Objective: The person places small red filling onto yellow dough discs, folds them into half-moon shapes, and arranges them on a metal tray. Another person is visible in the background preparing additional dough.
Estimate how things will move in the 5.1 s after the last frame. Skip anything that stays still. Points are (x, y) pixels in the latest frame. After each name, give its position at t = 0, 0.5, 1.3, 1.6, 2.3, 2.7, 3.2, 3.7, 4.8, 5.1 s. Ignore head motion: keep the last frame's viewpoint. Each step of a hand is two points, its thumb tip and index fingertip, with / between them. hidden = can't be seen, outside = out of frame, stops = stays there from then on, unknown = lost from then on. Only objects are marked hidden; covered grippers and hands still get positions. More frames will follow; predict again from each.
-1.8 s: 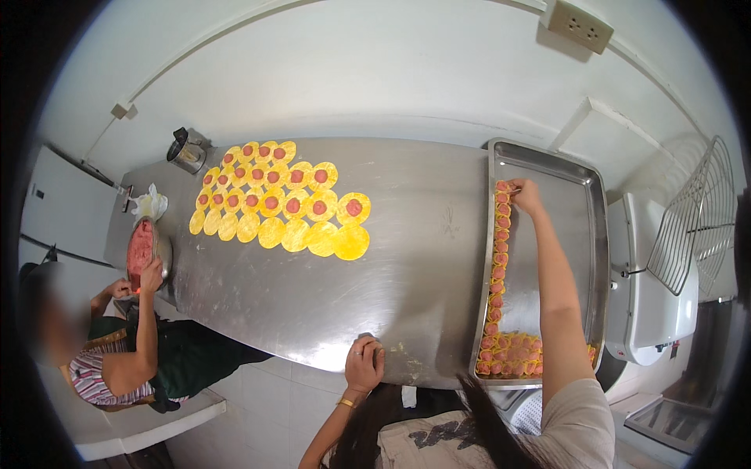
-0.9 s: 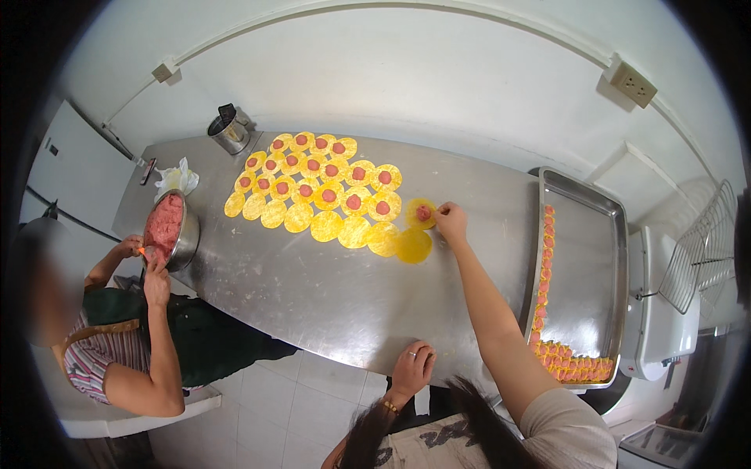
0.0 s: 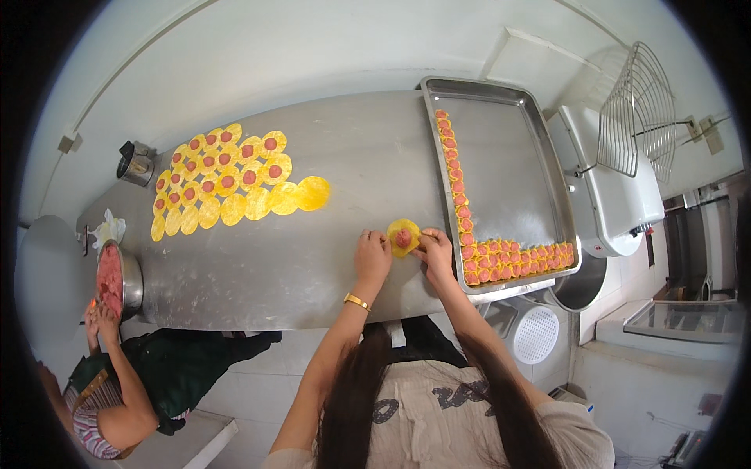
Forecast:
yellow dough wrapper with red filling: (404, 237) (402, 244) (403, 242) (401, 240) (402, 235) (400, 232) (405, 261) (404, 267) stops
left hand: (388, 242)/(382, 240) (389, 244)/(382, 237) (396, 248)/(393, 239) (392, 243)/(392, 240) (395, 237)/(395, 235) (395, 237)/(394, 234) (394, 267)/(392, 262) (398, 275)/(393, 262) (406, 281)/(396, 268) (405, 277)/(396, 263)
right hand: (419, 236)/(421, 232) (411, 241)/(410, 235) (409, 247)/(409, 239) (411, 240)/(408, 235) (422, 238)/(416, 228) (411, 244)/(415, 232) (413, 262)/(411, 247) (416, 268)/(408, 253) (413, 276)/(404, 257) (414, 274)/(406, 261)

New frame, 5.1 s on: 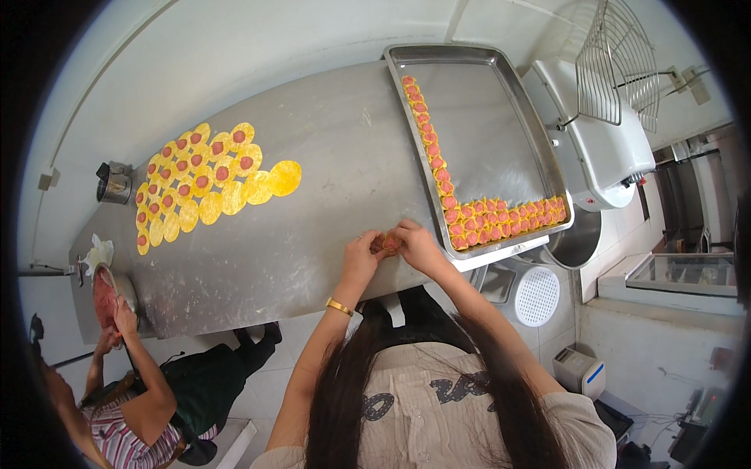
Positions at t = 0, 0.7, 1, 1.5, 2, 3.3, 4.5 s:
yellow dough wrapper with red filling: (386, 244) (388, 241) (396, 241) (392, 239) (393, 240) (391, 233) (405, 70)
left hand: (391, 250)/(380, 236) (402, 252)/(387, 243) (396, 250)/(390, 231) (394, 247)/(387, 232) (393, 245)/(387, 234) (363, 240)/(364, 236) (323, 273)/(317, 268)
right hand: (400, 246)/(390, 233) (405, 244)/(398, 237) (409, 247)/(407, 235) (404, 242)/(397, 227) (404, 240)/(397, 226) (401, 245)/(386, 237) (408, 84)/(395, 80)

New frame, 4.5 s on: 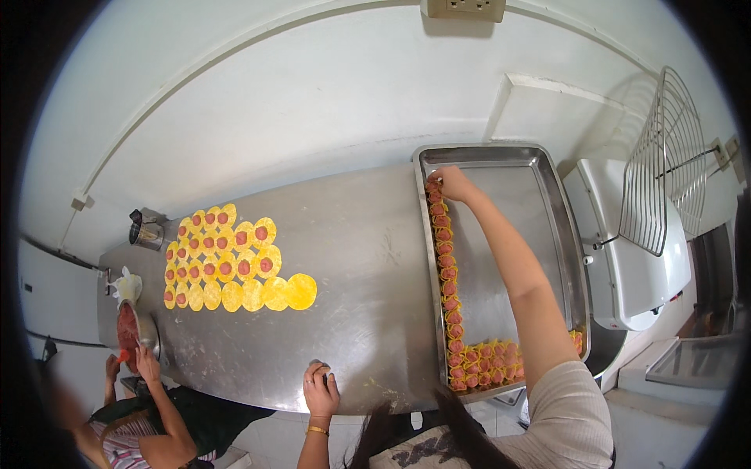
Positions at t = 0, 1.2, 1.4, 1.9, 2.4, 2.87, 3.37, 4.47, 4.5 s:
yellow dough wrapper with red filling: (224, 217) (224, 217) (224, 217) (232, 213) (260, 210) (326, 344) (352, 358) (365, 378) (367, 378)
left hand: (331, 376)/(327, 371) (340, 373)/(332, 367) (307, 369)/(302, 363) (278, 370)/(273, 366) (275, 367)/(270, 362) (327, 339)/(335, 330) (345, 353)/(350, 340) (367, 377)/(364, 372) (369, 378)/(366, 372)
right hand: (441, 186)/(428, 180) (450, 158)/(450, 146) (319, 173)/(315, 166) (256, 205)/(260, 202) (296, 192)/(289, 193) (363, 330)/(358, 325) (369, 351)/(366, 340) (380, 372)/(376, 358) (382, 372)/(377, 358)

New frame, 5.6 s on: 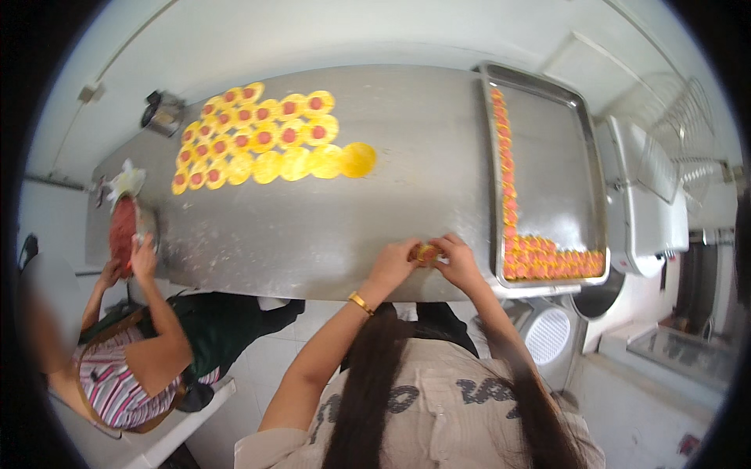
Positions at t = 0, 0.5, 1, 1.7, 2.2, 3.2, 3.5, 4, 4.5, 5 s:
yellow dough wrapper with red filling: (425, 253) (425, 252) (425, 252) (428, 249) (520, 123) (491, 86) stops
yellow dough wrapper with red filling: (318, 103) (318, 103) (318, 103) (318, 103) (318, 103) (318, 103) (318, 103) (318, 103) (353, 106) (421, 233)
left hand: (423, 262)/(415, 251) (421, 258)/(419, 244) (422, 260)/(416, 248) (421, 254)/(419, 245) (392, 247)/(387, 240) (386, 254)/(381, 247) (392, 251)/(386, 245) (399, 249)/(394, 246) (363, 257)/(361, 253) (391, 222)/(388, 213)
right hand: (437, 258)/(429, 242) (430, 256)/(426, 241) (439, 255)/(431, 240) (432, 253)/(428, 241) (506, 131)/(510, 118) (492, 96)/(479, 86) (492, 95)/(483, 82) (443, 80)/(437, 70) (378, 126)/(371, 112) (462, 271)/(464, 244)

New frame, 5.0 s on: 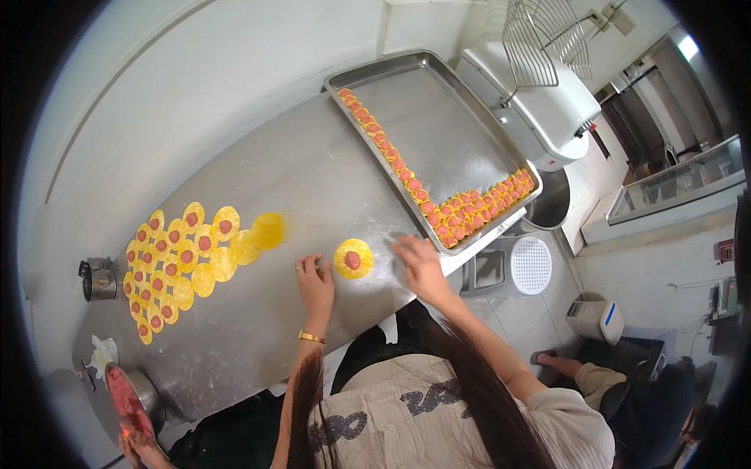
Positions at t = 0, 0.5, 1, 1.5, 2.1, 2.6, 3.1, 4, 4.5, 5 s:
left hand: (326, 265)/(320, 258) (335, 273)/(330, 268) (333, 279)/(330, 279) (335, 280)/(331, 282) (338, 279)/(333, 283) (340, 279)/(335, 281) (340, 280)/(335, 283) stops
right hand: (409, 267)/(396, 244) (454, 240)/(441, 228) (436, 213)/(423, 204) (422, 199)/(408, 194) (409, 184)/(395, 175) (398, 163)/(383, 153) (384, 140)/(373, 130) (369, 122)/(359, 115) (359, 117)/(347, 112) (336, 103)/(328, 101)

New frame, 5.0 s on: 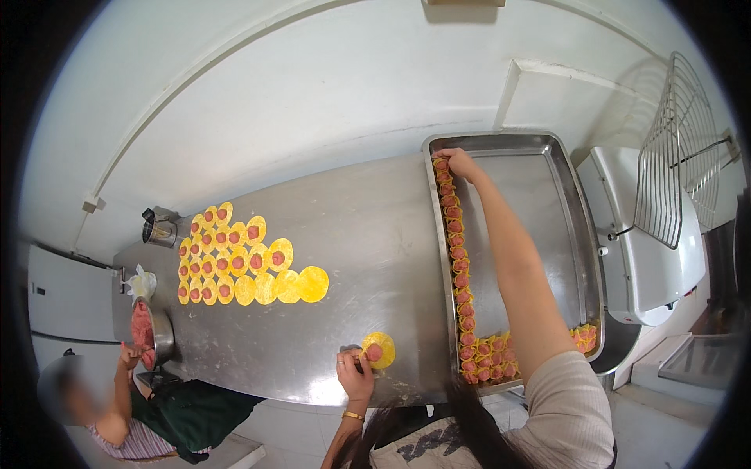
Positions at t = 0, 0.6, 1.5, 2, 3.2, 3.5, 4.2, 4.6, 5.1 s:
yellow dough wrapper with red filling: (375, 351) (375, 351) (378, 348) (379, 347) (396, 364) (399, 362) stops
left hand: (364, 355)/(358, 355) (364, 355)/(359, 355) (369, 352)/(369, 337) (375, 345)/(374, 339) (401, 363)/(395, 352) (403, 362)/(394, 352) (400, 356)/(397, 347) stops
right hand: (439, 162)/(432, 155) (451, 152)/(443, 146) (395, 340)/(393, 335) (394, 340)/(393, 329) (417, 355)/(406, 347) (415, 355)/(406, 347) (415, 352)/(405, 340) stops

